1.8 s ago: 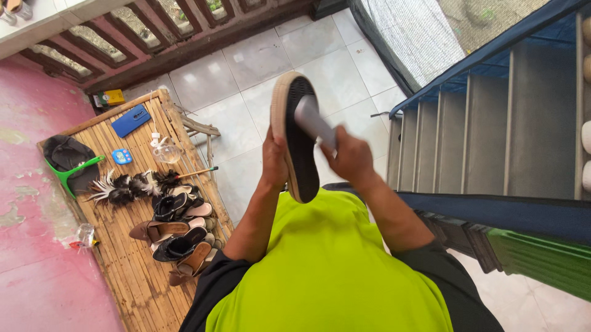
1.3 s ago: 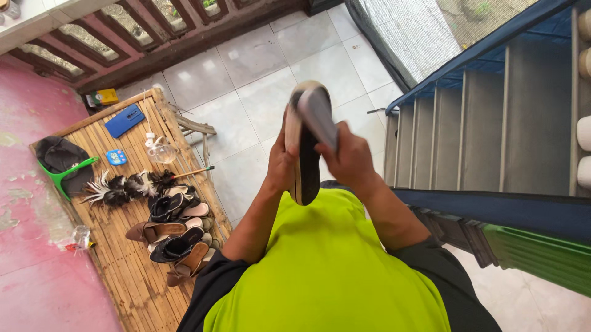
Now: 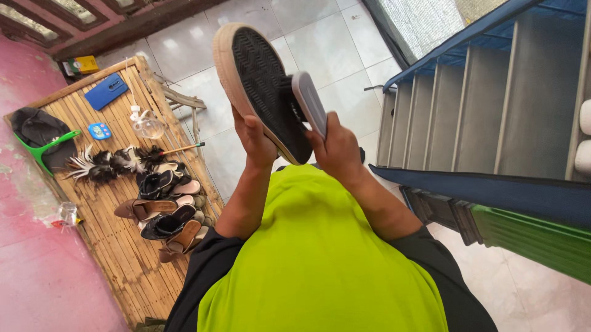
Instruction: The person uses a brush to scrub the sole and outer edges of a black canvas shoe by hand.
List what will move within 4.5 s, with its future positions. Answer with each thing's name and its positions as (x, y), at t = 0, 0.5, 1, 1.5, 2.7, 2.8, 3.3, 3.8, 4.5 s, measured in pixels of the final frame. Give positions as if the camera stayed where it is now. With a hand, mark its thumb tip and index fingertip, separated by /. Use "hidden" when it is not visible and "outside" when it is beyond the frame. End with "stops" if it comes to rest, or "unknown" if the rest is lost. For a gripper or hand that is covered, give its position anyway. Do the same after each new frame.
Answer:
black canvas sneaker: (261, 92) (229, 77) (213, 75) (243, 84) (288, 116) (289, 115) (295, 111) (288, 122) (285, 105)
grey shoe brush: (310, 104) (310, 121) (313, 125) (301, 115) (307, 108) (311, 104) (302, 122) (302, 114) (317, 99)
left hand: (246, 124)/(243, 84) (211, 113)/(219, 71) (195, 108)/(202, 64) (233, 121)/(226, 78) (288, 139)/(268, 89) (288, 142)/(271, 91) (289, 143)/(270, 92) (286, 146)/(268, 97) (279, 137)/(259, 94)
right hand: (308, 131)/(324, 126) (311, 145)/(326, 139) (312, 147)/(328, 143) (300, 139)/(314, 135) (304, 140)/(321, 125) (306, 131)/(323, 120) (304, 152)/(318, 134) (300, 148)/(316, 128) (313, 127)/(326, 122)

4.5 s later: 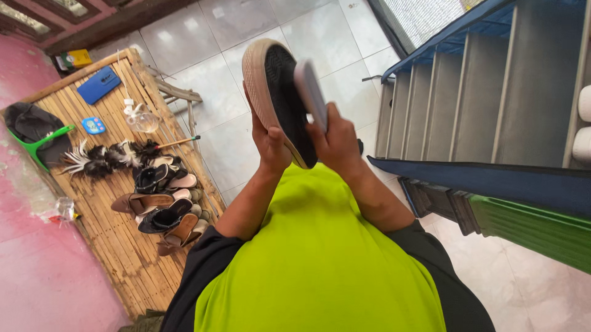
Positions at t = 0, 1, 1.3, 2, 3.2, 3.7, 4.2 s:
black canvas sneaker: (279, 101) (241, 84) (237, 77) (218, 70) (220, 72) (235, 76) (243, 82)
grey shoe brush: (311, 95) (299, 129) (310, 117) (320, 121) (307, 131) (300, 136) (298, 122)
left hand: (273, 134)/(252, 90) (232, 120)/(231, 80) (224, 118)/(223, 75) (198, 109)/(214, 62) (206, 113)/(207, 66) (223, 117)/(217, 74) (239, 122)/(229, 80)
right hand: (308, 123)/(321, 117) (306, 149)/(319, 137) (311, 140)/(328, 133) (322, 143)/(339, 139) (313, 152)/(327, 141) (303, 159)/(316, 144) (302, 144)/(318, 131)

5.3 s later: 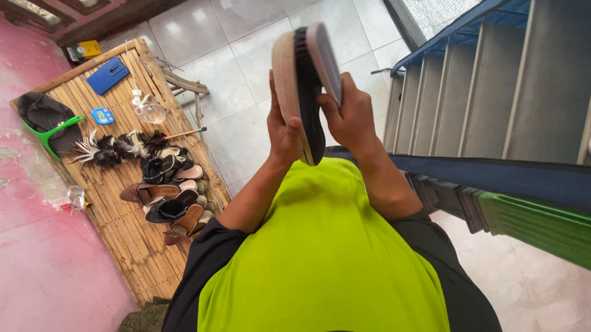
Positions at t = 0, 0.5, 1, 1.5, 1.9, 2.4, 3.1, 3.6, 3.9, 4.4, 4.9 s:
black canvas sneaker: (297, 97) (215, 65) (305, 109) (231, 67) (266, 70) (272, 67) (268, 75) (218, 60) (255, 59) (276, 71) (273, 73)
grey shoe brush: (323, 63) (298, 139) (325, 55) (304, 153) (312, 95) (309, 86) (282, 104) (335, 104) (306, 94) (318, 91) (298, 109)
left hand: (292, 126)/(272, 80) (175, 75)/(222, 50) (279, 99)/(309, 84) (185, 59)/(236, 45) (229, 61)/(263, 45) (252, 77)/(257, 52) (250, 78)/(267, 55) (186, 72)/(211, 45) (257, 63)/(213, 51) (247, 66)/(262, 54) (251, 66)/(261, 65)
right hand: (317, 92)/(333, 88) (300, 160)/(320, 147) (326, 82)/(353, 74) (309, 169)/(325, 155) (314, 125)/(335, 117) (310, 115)/(329, 109) (288, 133)/(308, 123) (337, 125)/(357, 123) (291, 129)/(315, 103) (311, 122)/(320, 110) (311, 123)/(331, 112)

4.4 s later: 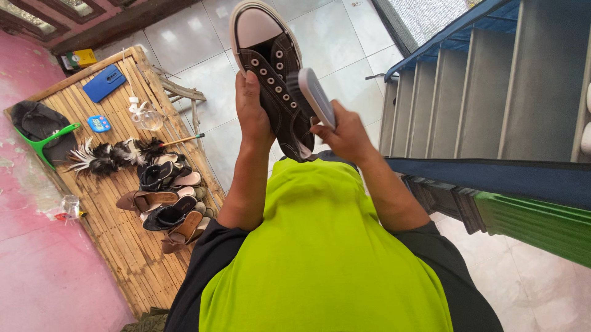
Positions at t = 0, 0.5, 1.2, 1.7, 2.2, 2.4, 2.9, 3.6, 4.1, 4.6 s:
black canvas sneaker: (274, 79) (271, 81) (257, 83) (255, 80) (191, 69) (211, 75) (212, 74) (247, 91) (282, 108) (299, 106)
grey shoe brush: (315, 98) (296, 115) (288, 128) (301, 115) (300, 130) (288, 88) (260, 110) (258, 81) (288, 87) (304, 100)
left hand: (246, 75)/(260, 63) (249, 74)/(259, 74) (232, 76)/(241, 72) (228, 76)/(238, 69) (158, 78)/(170, 66) (186, 79)/(190, 69) (192, 84)/(188, 76) (217, 86)/(225, 74) (258, 98)/(263, 85) (281, 88)/(284, 80)
right hand: (309, 128)/(317, 116) (309, 129)/(329, 118) (300, 143)/(321, 132) (307, 135)/(323, 131) (311, 146)/(324, 145) (299, 118)/(315, 113) (273, 134)/(293, 126) (276, 109)/(298, 96) (309, 103)/(324, 88) (322, 121)/(341, 102)

